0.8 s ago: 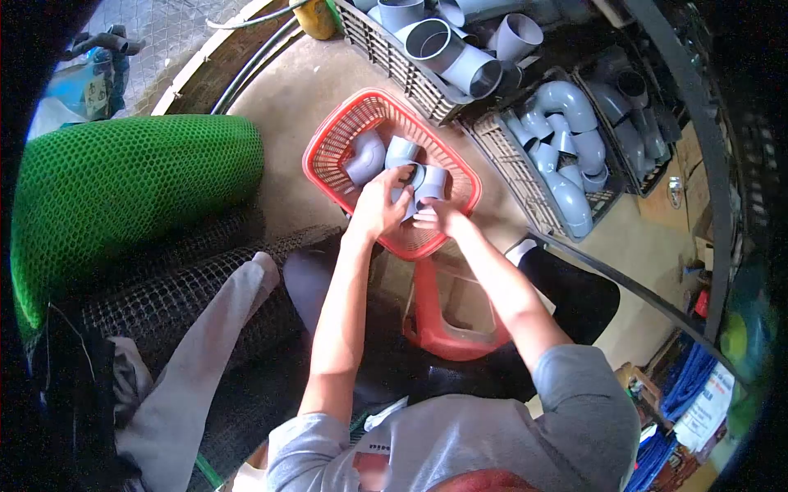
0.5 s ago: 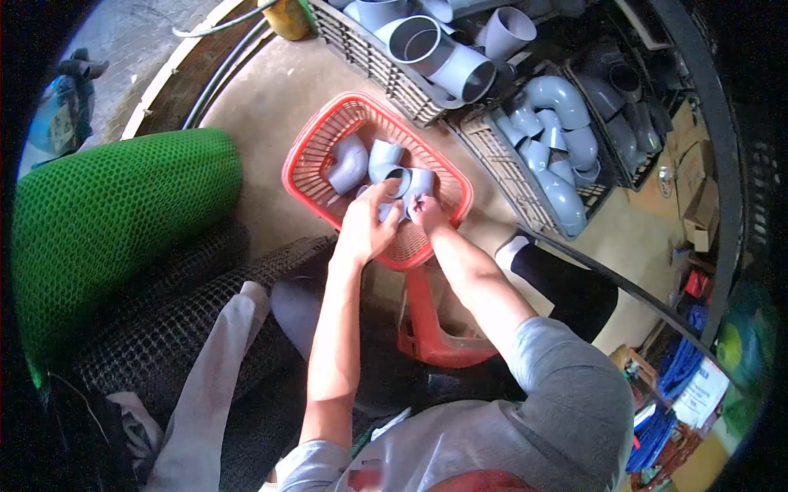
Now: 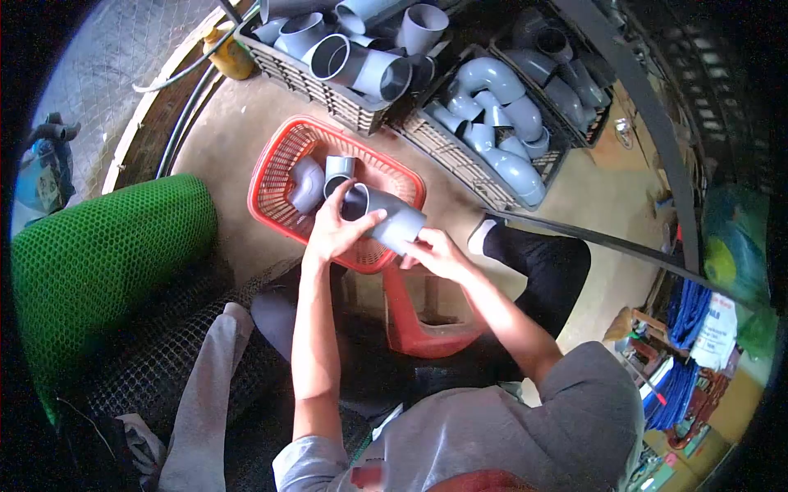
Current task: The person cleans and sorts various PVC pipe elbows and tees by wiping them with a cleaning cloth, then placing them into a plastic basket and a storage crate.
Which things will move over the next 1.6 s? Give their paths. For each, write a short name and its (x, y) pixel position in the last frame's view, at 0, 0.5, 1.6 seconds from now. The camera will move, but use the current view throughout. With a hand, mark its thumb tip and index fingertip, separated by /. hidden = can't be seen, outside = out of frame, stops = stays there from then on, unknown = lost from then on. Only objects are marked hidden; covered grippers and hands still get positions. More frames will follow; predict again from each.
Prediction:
grey PVC pipe elbow: (388, 218) (451, 219) (527, 144)
left hand: (380, 213)/(351, 180) (425, 237)/(418, 170) (394, 233)/(387, 191)
right hand: (402, 249)/(407, 243) (457, 225)/(438, 187) (524, 142)/(535, 125)

